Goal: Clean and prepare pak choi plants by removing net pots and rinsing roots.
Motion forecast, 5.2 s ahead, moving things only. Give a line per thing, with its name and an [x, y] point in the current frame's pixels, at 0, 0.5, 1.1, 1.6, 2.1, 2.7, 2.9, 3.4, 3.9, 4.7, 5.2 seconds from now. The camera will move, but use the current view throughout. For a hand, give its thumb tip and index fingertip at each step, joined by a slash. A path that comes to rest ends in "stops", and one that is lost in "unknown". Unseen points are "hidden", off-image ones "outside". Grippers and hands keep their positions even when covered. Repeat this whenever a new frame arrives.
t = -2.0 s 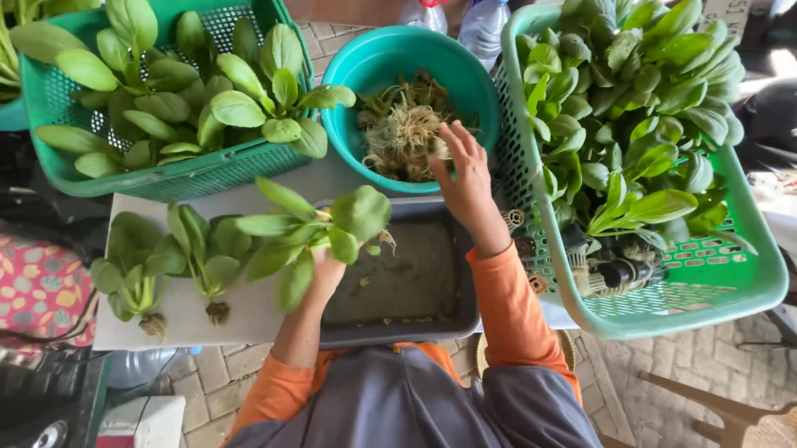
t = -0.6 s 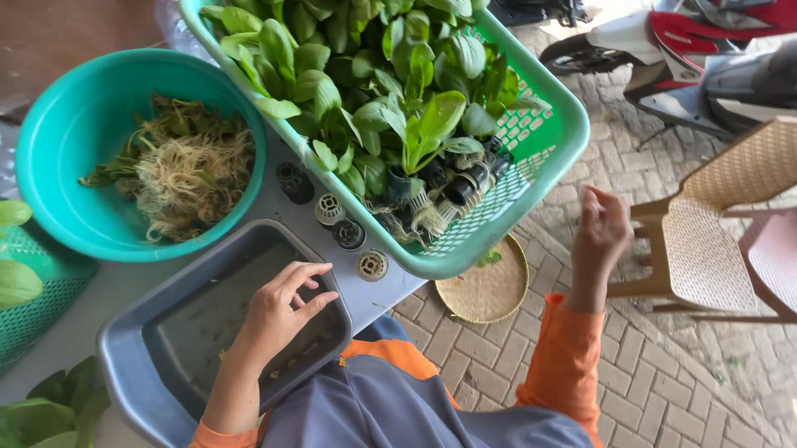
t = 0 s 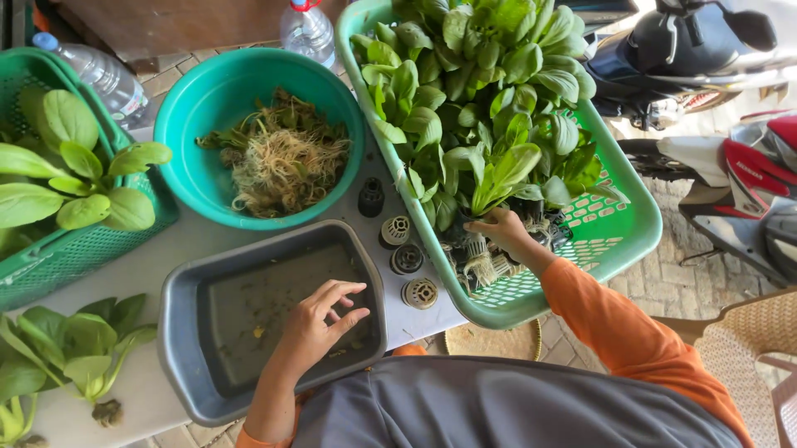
pak choi plant with long leaves: [498, 184] [492, 174] [537, 254] [275, 307] [208, 328] [115, 346] [95, 353] [189, 332] [166, 334] [200, 296] [216, 300]
black net pot: [463, 233] [455, 225] [455, 252] [345, 267] [241, 280] [143, 292] [134, 300] [201, 302] [261, 304] [416, 258] [426, 267]
thin pale root strand: hidden hidden hidden hidden hidden [303, 296] [304, 174] hidden hidden hidden hidden
left hand: [365, 313]/[362, 286] [405, 312]/[403, 290] [392, 313]/[384, 259] [313, 271]/[306, 235] [254, 311]/[222, 271] [201, 298]/[164, 274] [183, 310]/[145, 280] [207, 305]/[159, 273] [239, 310]/[207, 280] [276, 292]/[273, 284] [288, 305]/[279, 280]
right hand: [465, 229]/[480, 230] [468, 210]/[467, 212] [473, 280]/[481, 244] [316, 278]/[301, 243] [297, 277]/[293, 276] [308, 242]/[316, 260] [303, 183]/[311, 191] [270, 206]/[272, 197] [285, 285]/[271, 275] [418, 264]/[422, 234] [348, 294]/[351, 259]

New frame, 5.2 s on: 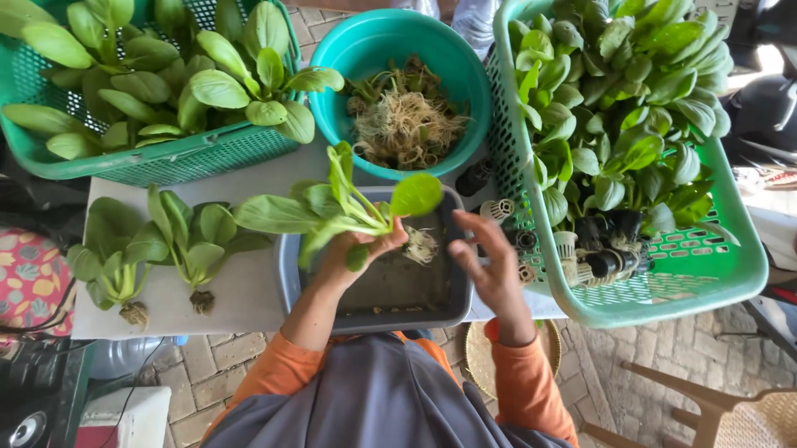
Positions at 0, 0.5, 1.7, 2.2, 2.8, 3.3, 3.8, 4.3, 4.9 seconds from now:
pak choi plant with long leaves: [342, 214] [362, 253] [369, 249] [388, 268] [343, 230] [350, 228] [355, 245] [334, 232] [350, 241]
left hand: [396, 238]/[389, 216] [385, 240]/[388, 230] [397, 250]/[390, 236] [414, 265]/[414, 223] [369, 233]/[389, 227] [377, 237]/[392, 233] [397, 243]/[397, 226] [378, 236]/[383, 225] [393, 253]/[398, 232]
right hand: [453, 243]/[465, 213] [405, 248]/[413, 214] [409, 242]/[414, 233] [421, 231]/[435, 223] [419, 250]/[423, 235] [420, 262]/[423, 250] [421, 245]/[426, 226] [428, 236]/[432, 215] [414, 248]/[418, 240]

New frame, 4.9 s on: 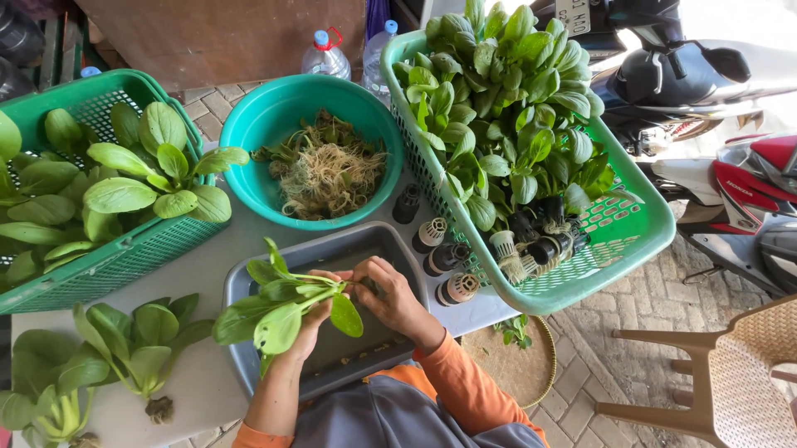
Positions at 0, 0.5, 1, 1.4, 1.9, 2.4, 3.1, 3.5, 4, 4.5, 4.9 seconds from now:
pak choi plant with long leaves: [289, 302] [281, 299] [292, 303] [288, 306] [286, 301] [283, 290] [267, 293] [377, 323] [629, 387] hidden hidden
pak choi plant with broad leaves: hidden hidden hidden hidden hidden hidden hidden hidden [602, 189] [602, 189] [575, 185]
black net pot: hidden hidden hidden hidden hidden hidden hidden hidden [563, 217] [563, 217] [541, 219]
left hand: [333, 302]/[336, 279] [330, 299]/[330, 279] [342, 300]/[339, 283] [338, 304]/[343, 291] [344, 295]/[344, 292] [331, 290]/[337, 285] [318, 281]/[313, 278] [377, 339]/[376, 326] [488, 382]/[493, 368] [475, 342]/[436, 332] [427, 322]/[404, 318]
right hand: [354, 290]/[355, 282] [352, 291]/[350, 286] [353, 310]/[347, 285] [358, 293]/[350, 292] [356, 292]/[349, 295] [361, 299]/[357, 297] [320, 315]/[307, 260] [378, 333]/[384, 307] [618, 387]/[622, 378] [667, 271]/[663, 273] [556, 222]/[564, 219]

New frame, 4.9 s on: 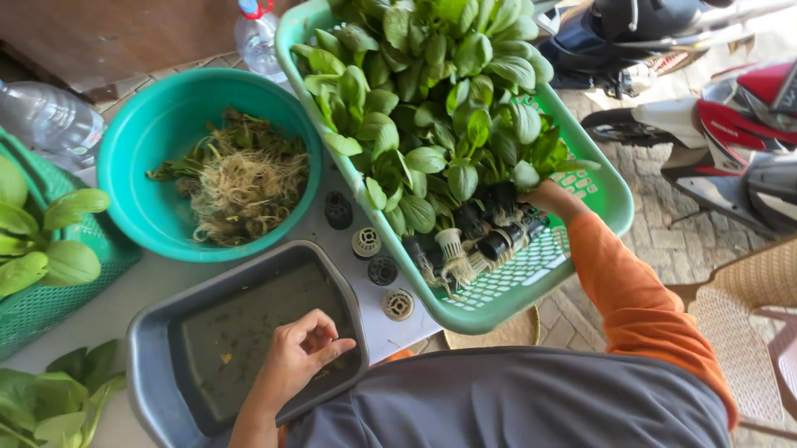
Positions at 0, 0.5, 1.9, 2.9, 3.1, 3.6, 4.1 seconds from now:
pak choi plant with broad leaves: [533, 159] [534, 154] [224, 310] [256, 333] [171, 337] [109, 349] [87, 370]
black net pot: [501, 199] [504, 197] [291, 303] [265, 302] [261, 302] [229, 312] [207, 322]
left hand: [353, 345]/[328, 342] [339, 337]/[324, 335] [297, 334]/[258, 291] [260, 342]/[233, 308] [240, 343]/[212, 317] [214, 335]/[187, 313] [197, 341]/[171, 324]
right hand: [517, 201]/[527, 195] [501, 198]/[529, 203] [304, 326]/[298, 280] [306, 298]/[292, 292] [305, 280]/[296, 288] [240, 332]/[231, 307] [241, 331]/[234, 337]

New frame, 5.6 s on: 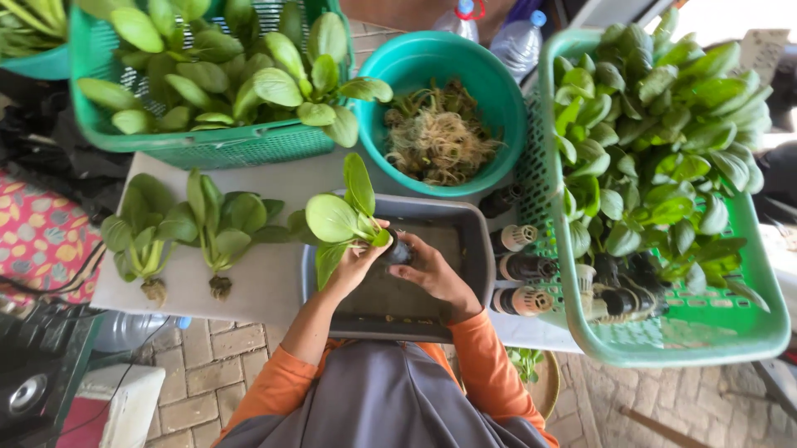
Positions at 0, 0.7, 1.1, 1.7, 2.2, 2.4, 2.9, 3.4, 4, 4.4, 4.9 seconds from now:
pak choi plant with broad leaves: [346, 224] [366, 210] [364, 212] [393, 221] [390, 226] [389, 226] [388, 230] [387, 226] stops
black net pot: [396, 250] [528, 235] [517, 231] stops
left hand: [387, 241]/[384, 227] [398, 233]/[400, 217] [393, 237]/[394, 216] [417, 244]/[413, 227] [412, 247]/[403, 222] [411, 247]/[402, 222] [407, 250]/[407, 236] [407, 248]/[404, 227] [401, 238]/[390, 211] [399, 238]/[391, 219] [409, 249]/[404, 238]
right hand: [391, 276]/[393, 231] [524, 253]/[550, 223] [536, 227]/[535, 221] [416, 268]/[428, 232] [398, 259]/[402, 248] [410, 251]/[407, 243] [412, 248]/[420, 245] [412, 248]/[427, 242] [407, 271]/[417, 244] [396, 274]/[404, 242] [401, 261]/[408, 261]

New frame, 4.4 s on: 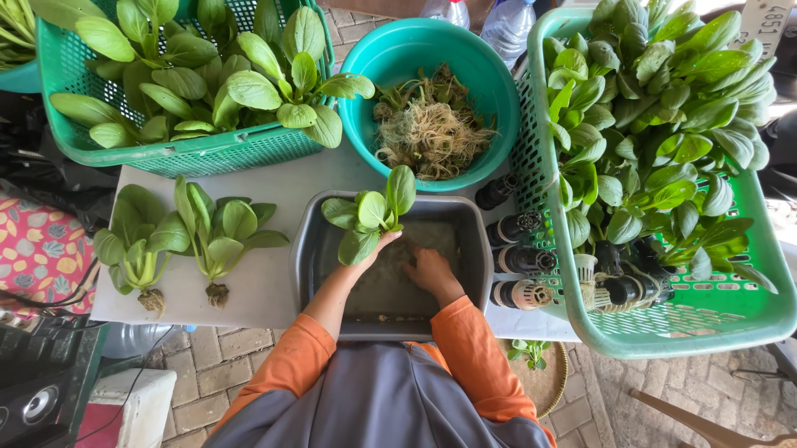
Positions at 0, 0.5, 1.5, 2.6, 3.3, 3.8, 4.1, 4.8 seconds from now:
pak choi plant with broad leaves: [375, 217] [380, 220] [377, 218] [398, 225] [374, 214] [391, 221] [391, 224] outside
left hand: [399, 233]/[390, 213] [410, 243]/[404, 233] [404, 236]/[397, 214] [413, 250]/[409, 228] [402, 232]/[398, 220] [416, 260]/[413, 231] [411, 256]/[405, 233] [104, 58]/[109, 62]
right hand: [398, 269]/[404, 236] [403, 255]/[410, 255] [403, 241]/[409, 235] [411, 246]/[412, 227] [394, 249]/[403, 232] [406, 247]/[410, 246] [407, 249]/[412, 251] [409, 266]/[410, 247]

